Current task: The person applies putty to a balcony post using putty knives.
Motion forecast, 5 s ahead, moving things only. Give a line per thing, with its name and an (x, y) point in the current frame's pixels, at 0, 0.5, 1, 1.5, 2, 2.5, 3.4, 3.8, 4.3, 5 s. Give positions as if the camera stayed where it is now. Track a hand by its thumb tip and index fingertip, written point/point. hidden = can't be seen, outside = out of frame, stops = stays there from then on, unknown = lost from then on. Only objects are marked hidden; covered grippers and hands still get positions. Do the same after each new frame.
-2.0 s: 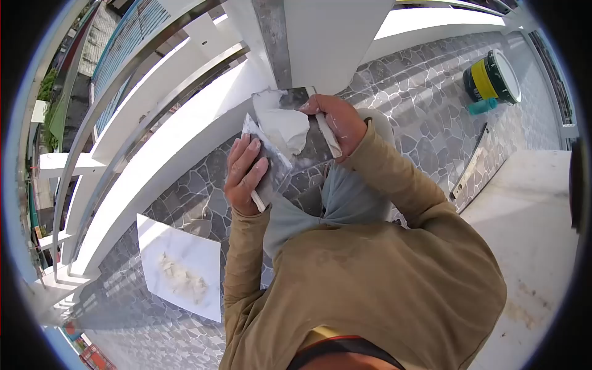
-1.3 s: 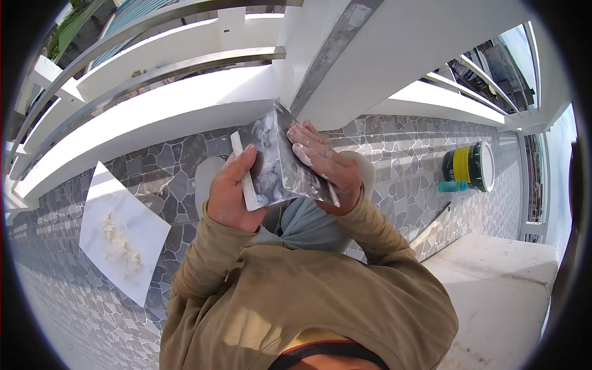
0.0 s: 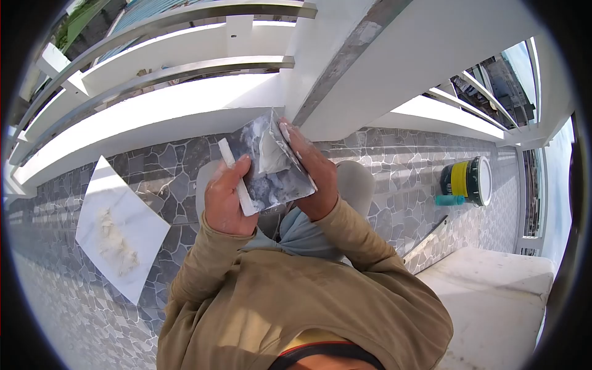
wide steel putty knife with white grip: (263, 166) (205, 133) (274, 192) (241, 164) (261, 169) (257, 111) outside outside outside outside
wide steel putty knife with white grip: (294, 153) (283, 165) (304, 168) (328, 160) (331, 164) (357, 172) (365, 188) (364, 189) (362, 192) (359, 190)
left hand: (242, 158)/(253, 143) (182, 144)/(191, 121) (264, 204)/(273, 202) (246, 176)/(246, 166) (257, 181)/(272, 182) (258, 130)/(264, 116) outside outside outside outside
right hand: (292, 167)/(285, 130) (311, 163)/(306, 158) (320, 154)/(293, 147) (345, 145)/(332, 144) (345, 149)/(339, 149) (368, 164)/(356, 157) (369, 178)/(369, 181) (367, 180)/(364, 179) (364, 180)/(364, 183) (369, 183)/(356, 170)

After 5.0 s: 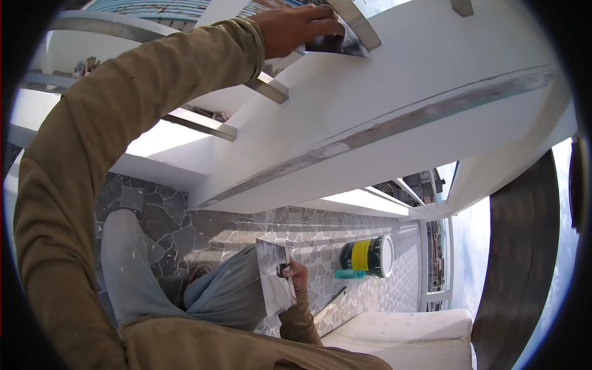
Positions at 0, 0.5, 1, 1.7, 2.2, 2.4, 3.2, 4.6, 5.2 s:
wide steel putty knife with white grip: (335, 41) (330, 53) (306, 63) (313, 20) (335, 60) (308, 32) (318, 24) (275, 59) (233, 82)
left hand: (297, 30)/(339, 28) (300, 61)/(330, 50) (272, 59)/(303, 51) (305, 33)/(303, 23) (312, 72)/(319, 59) (298, 42)/(295, 33) (305, 35)/(298, 31) (278, 40)/(267, 44) (220, 72)/(213, 73)
right hand: (285, 271)/(273, 256) (280, 277)/(283, 277) (284, 273)/(285, 277) (285, 274)/(278, 263) (283, 277)/(275, 264) (283, 277)/(274, 261) (284, 275)/(270, 255) stops

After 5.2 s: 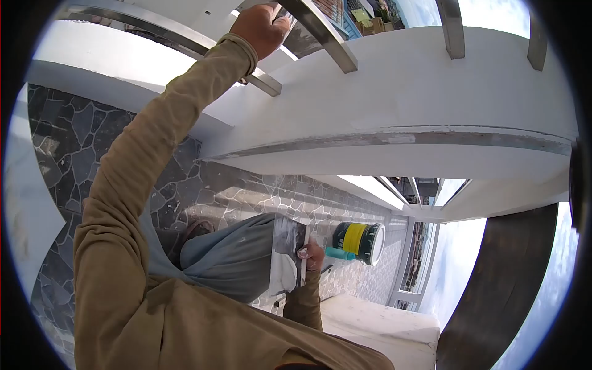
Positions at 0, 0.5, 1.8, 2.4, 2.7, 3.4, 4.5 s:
wide steel putty knife with white grip: (298, 35) (310, 49) (335, 47) (299, 73) (278, 60) (278, 59) (279, 54)
left hand: (287, 20)/(276, 19) (304, 56)/(307, 49) (317, 56)/(330, 49) (273, 68)/(311, 65) (277, 68)/(273, 63) (290, 40)/(278, 26) (290, 35)/(285, 37)

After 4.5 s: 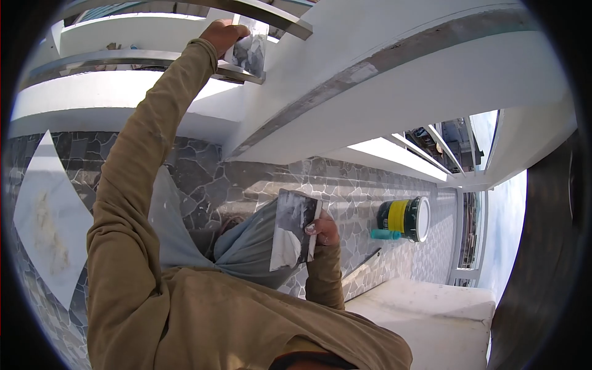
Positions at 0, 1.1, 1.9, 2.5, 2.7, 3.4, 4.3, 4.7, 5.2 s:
wide steel putty knife with white grip: (247, 48) (247, 50) (169, 135) (186, 217) (202, 209) (182, 192) (226, 221) (186, 188) (238, 204)
wide steel putty knife with white grip: (295, 229) (296, 230) (284, 201) (282, 194) (312, 171) (276, 184) (270, 210) (283, 204) (282, 212)
left hand: (248, 29)/(248, 32) (249, 32)/(247, 40) (165, 156)/(168, 140) (190, 210)/(198, 199) (178, 206)/(189, 197) (150, 192)/(170, 176) (222, 229)/(225, 204) (183, 201)/(190, 196) (219, 221)/(243, 226)
right hand: (313, 230)/(296, 199) (312, 231)/(295, 201) (303, 204)/(294, 197) (308, 194)/(295, 182) (295, 207)/(296, 183) (269, 208)/(276, 169) (292, 202)/(274, 190) (305, 192)/(283, 185) (301, 203)/(284, 199)

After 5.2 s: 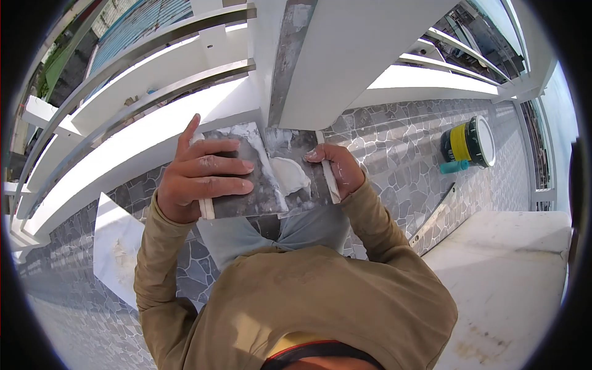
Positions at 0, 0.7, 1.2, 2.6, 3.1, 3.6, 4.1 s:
wide steel putty knife with white grip: (240, 173) outside outside outside outside outside outside
wide steel putty knife with white grip: (301, 168) (347, 182) (346, 181) stops
left hand: (234, 194)/(246, 190) outside outside outside outside outside outside
right hand: (315, 154)/(299, 156) (356, 173)/(340, 163) (350, 170)/(338, 158) stops

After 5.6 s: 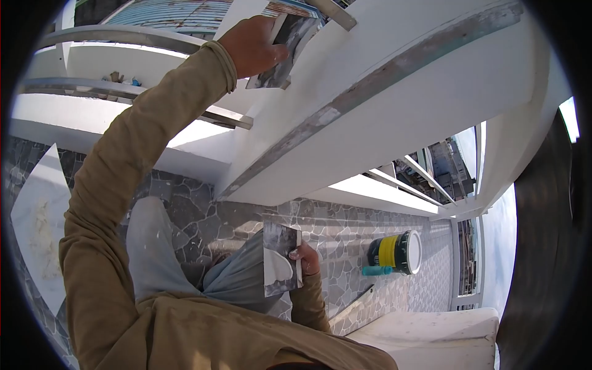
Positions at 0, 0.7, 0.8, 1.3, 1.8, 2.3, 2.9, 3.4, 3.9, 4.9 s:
wide steel putty knife with white grip: (282, 51) (285, 70) (288, 72) (305, 62) (273, 57) (334, 18) (371, 27) (354, 26) (349, 49) (234, 199)
wide steel putty knife with white grip: (282, 258) (282, 257) (281, 258) (281, 258) (281, 257) (280, 256) (277, 258) (278, 258) (274, 255) (282, 233)
left hand: (284, 50)/(275, 38) (298, 50)/(295, 51) (301, 52)/(297, 54) (318, 50)/(310, 45) (275, 44)/(267, 47) (324, 34)/(316, 32) (366, 43)/(363, 32) (359, 23)/(344, 26) (337, 53)/(334, 53) (230, 212)/(237, 206)
right hand: (296, 252)/(281, 234) (295, 252)/(281, 233) (295, 253)/(282, 234) (295, 253)/(279, 234) (294, 252)/(281, 234) (293, 253)/(280, 234) (293, 253)/(278, 231) (293, 255)/(280, 232) (291, 250)/(280, 235) (302, 225)/(295, 223)

